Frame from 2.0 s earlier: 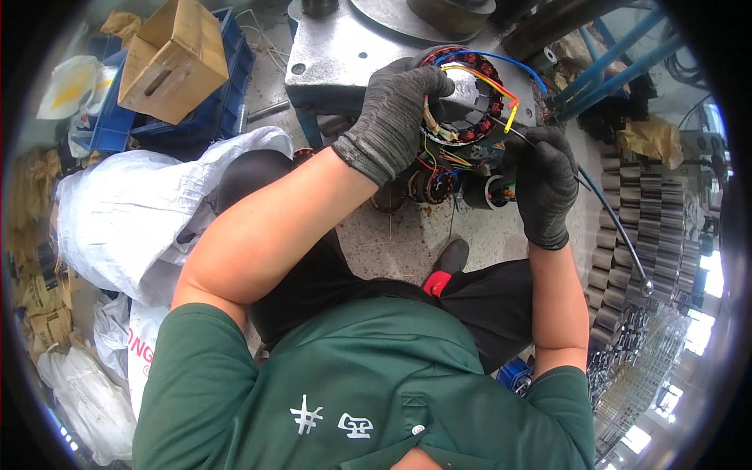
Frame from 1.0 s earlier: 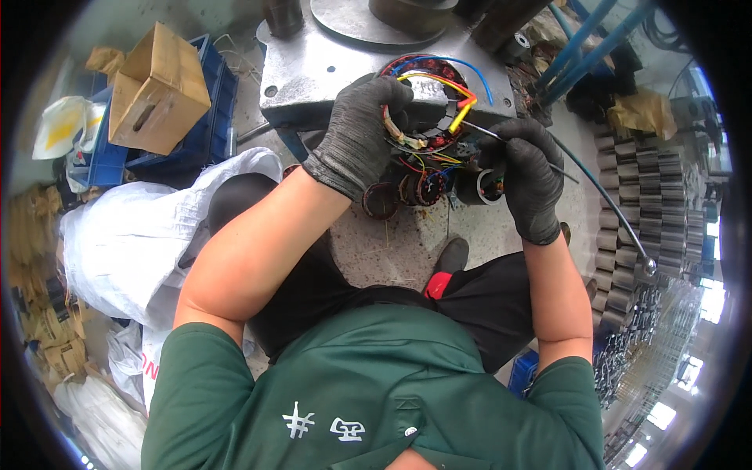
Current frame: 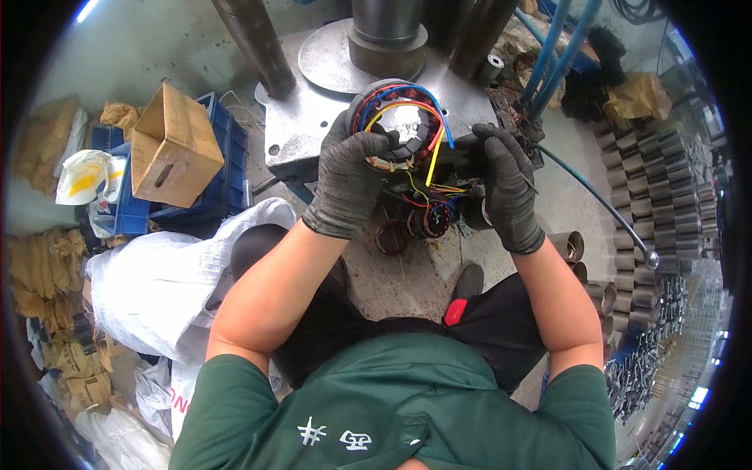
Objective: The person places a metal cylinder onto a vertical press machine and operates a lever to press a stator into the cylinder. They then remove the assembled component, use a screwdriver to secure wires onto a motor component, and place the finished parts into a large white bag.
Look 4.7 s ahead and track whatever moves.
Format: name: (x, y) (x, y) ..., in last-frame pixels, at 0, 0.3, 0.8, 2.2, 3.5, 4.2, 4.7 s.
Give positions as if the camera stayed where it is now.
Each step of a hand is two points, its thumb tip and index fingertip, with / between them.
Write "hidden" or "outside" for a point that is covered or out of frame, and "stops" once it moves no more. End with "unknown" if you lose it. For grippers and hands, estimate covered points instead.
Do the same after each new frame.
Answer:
wound stator with colored wires: (395, 123) (382, 119) (386, 120) (377, 118) (379, 118) (395, 121) (420, 130)
thin metal rod: (503, 163) (492, 181) (468, 192) (479, 177) (484, 106) stops
left hand: (378, 140)/(386, 107) (361, 131)/(370, 117) (360, 131)/(376, 121) (349, 129)/(360, 122) (350, 132)/(357, 122) (384, 148)/(387, 98) (408, 140)/(389, 94)
right hand: (492, 141)/(476, 128) (484, 175)/(465, 164) (449, 182)/(438, 173) (463, 183)/(447, 168) (476, 106)/(481, 92) (421, 158)/(410, 129) (453, 148)/(428, 130)

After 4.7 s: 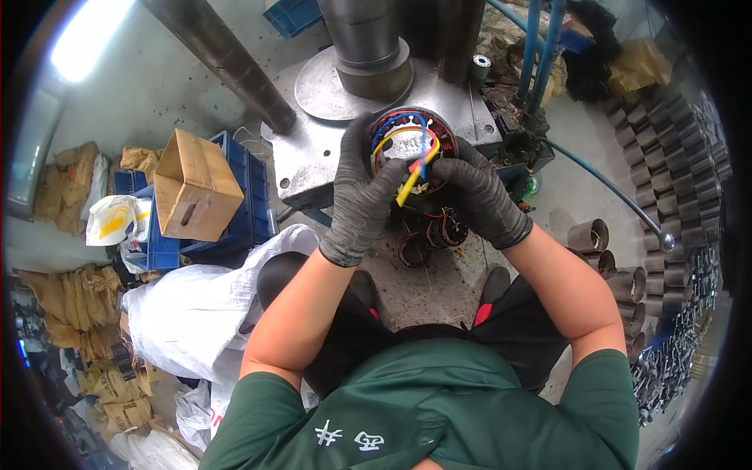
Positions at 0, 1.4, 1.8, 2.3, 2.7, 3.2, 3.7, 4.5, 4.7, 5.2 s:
wound stator with colored wires: (410, 148) (418, 163) (447, 168) (434, 182) (412, 167) (433, 168) (387, 135) (379, 131) (377, 128) (391, 131)
orange-handled screwdriver: hidden hidden hidden hidden hidden hidden hidden (525, 205) (538, 193) (454, 120)
left hand: (398, 161)/(376, 118) (400, 152)/(390, 133) (433, 198)/(422, 136) (424, 229)/(420, 188) (385, 166)/(396, 151) (433, 169)/(431, 149) (380, 118)/(383, 129) (371, 159)/(367, 102) (366, 155)/(366, 99) (375, 107)/(381, 98)
right hand: (441, 162)/(420, 146) (421, 192)/(424, 154) (474, 167)/(443, 155) (481, 150)/(448, 175) (451, 185)/(431, 137) (411, 187)/(409, 147) (509, 198)/(514, 196) (520, 198)/(526, 201) (541, 186)/(545, 182) (502, 114)/(485, 81)

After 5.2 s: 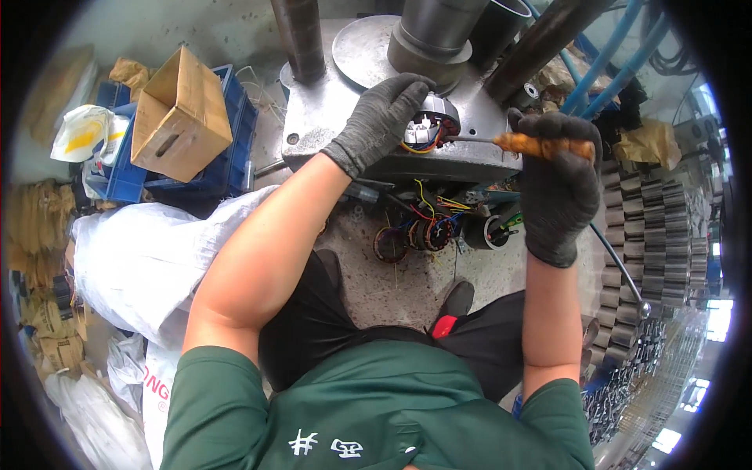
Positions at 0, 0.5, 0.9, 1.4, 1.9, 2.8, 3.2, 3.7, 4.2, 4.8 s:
wound stator with colored wires: (429, 123) (422, 113) (432, 115) (436, 115) (441, 118) (435, 115) (435, 117) (445, 123) (439, 115) (443, 114)
orange-handled screwdriver: (523, 145) (460, 134) (458, 144) (470, 138) (465, 145) (493, 148) (487, 141) (481, 158) (490, 150) (472, 151)
left hand: (425, 94)/(429, 87) (407, 78)/(407, 85) (414, 74)/(411, 84) (424, 89)/(418, 81) (434, 89)/(421, 78) (417, 76)/(412, 86) (418, 87)/(416, 85) (436, 86)/(424, 84) (428, 75)/(420, 79) (427, 83)/(421, 80)
right hand: (570, 160)/(565, 124) (498, 121)/(456, 113) (493, 136)/(458, 128) (514, 123)/(471, 113) (499, 130)/(460, 120) (525, 130)/(481, 120) (523, 129)/(479, 113) (518, 150)/(477, 129) (524, 140)/(485, 114) (498, 140)/(474, 120)

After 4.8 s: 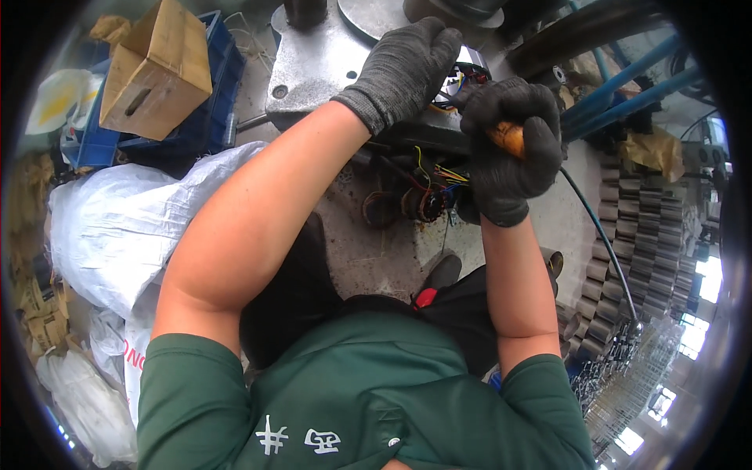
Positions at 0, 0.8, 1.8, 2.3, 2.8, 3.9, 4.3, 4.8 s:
wound stator with colored wires: (463, 82) (469, 85) (440, 92) outside outside stops
orange-handled screwdriver: (505, 136) (503, 144) (518, 194) hidden hidden hidden hidden hidden
left hand: (451, 44)/(442, 41) (459, 50)/(450, 43) (421, 61)/(418, 70) (465, 25)/outside outside outside unknown
right hand: (540, 130)/(513, 100) (536, 138)/(506, 106) (515, 183)/(522, 184) (494, 237)/(496, 215) (470, 234)/(468, 188) (450, 255)/(442, 231) (471, 255)/(463, 227) (531, 261)/(525, 245)

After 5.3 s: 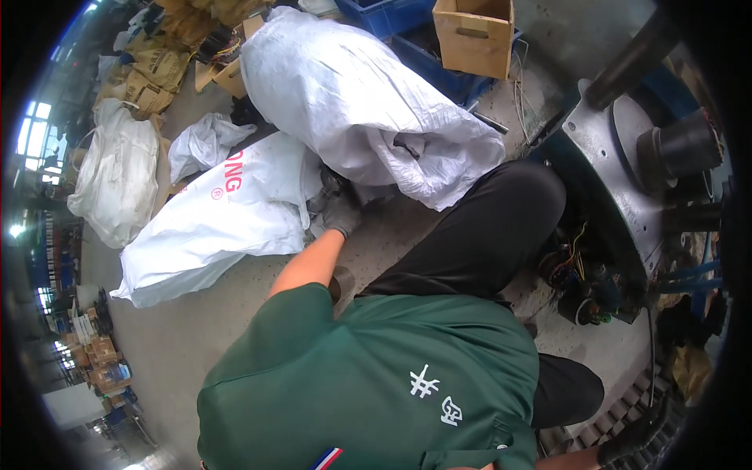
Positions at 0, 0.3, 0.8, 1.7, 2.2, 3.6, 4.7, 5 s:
large white woven bag: (358, 106) (358, 106) (358, 106) (362, 114) (365, 116) (357, 132) (373, 120) (373, 120)
metal cylinder sleeve: hidden hidden (376, 226) (386, 226) (419, 205) stops
small light grey rag: (329, 188) (327, 196) (384, 233) (391, 240) (368, 248) hidden (354, 242) (345, 229)
large crumpled grey cloth: hidden hidden hidden hidden hidden (471, 152) (470, 140) (465, 133)
left hand: (359, 207)/(347, 191) (361, 224)/(362, 211) (384, 249)/(385, 230) (378, 254)/(386, 248) (370, 228)/(372, 219) (420, 163)/(425, 141) (356, 220)/(356, 210) (369, 234)/(353, 217)
right hand: (660, 399)/(663, 397) (649, 412)/(663, 397) (585, 215)/(578, 193) (471, 162)/(472, 160) (471, 163)/(473, 160) (458, 120)/(457, 113) (466, 102)/(470, 82) (462, 104)/(473, 82)

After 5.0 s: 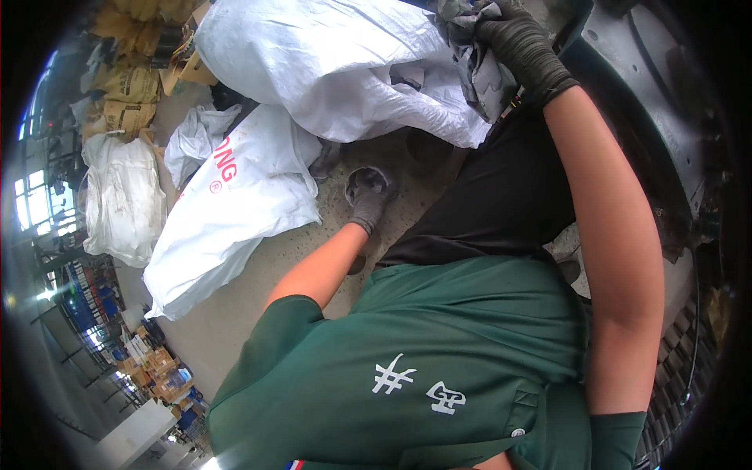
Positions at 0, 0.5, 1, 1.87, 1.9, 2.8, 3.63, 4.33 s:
metal cylinder sleeve: (369, 188) (371, 184) (380, 187) (374, 186) (372, 186) (392, 166) (416, 192) (416, 192)
small light grey rag: (365, 181) (365, 178) (380, 188) (368, 182) (366, 181) (390, 163) (342, 92) hidden
large crumpled grey cloth: (476, 56) (475, 54) (477, 52) (475, 56) (476, 57) (480, 62) (453, 85) (473, 44)
left hand: (392, 183)/(372, 167) (395, 176)/(379, 172) (377, 174)/(380, 171) (378, 189)/(373, 189) (378, 191)/(374, 189) (389, 158)/(383, 135) (385, 69)/(422, 59) (360, 140)/(358, 125)
right hand: (464, 23)/outside (461, 35)/(470, 29) (472, 38)/(468, 30) (477, 39)/(471, 34) (476, 39)/(471, 35) (474, 44)/(469, 38) (449, 58)/(432, 44) outside

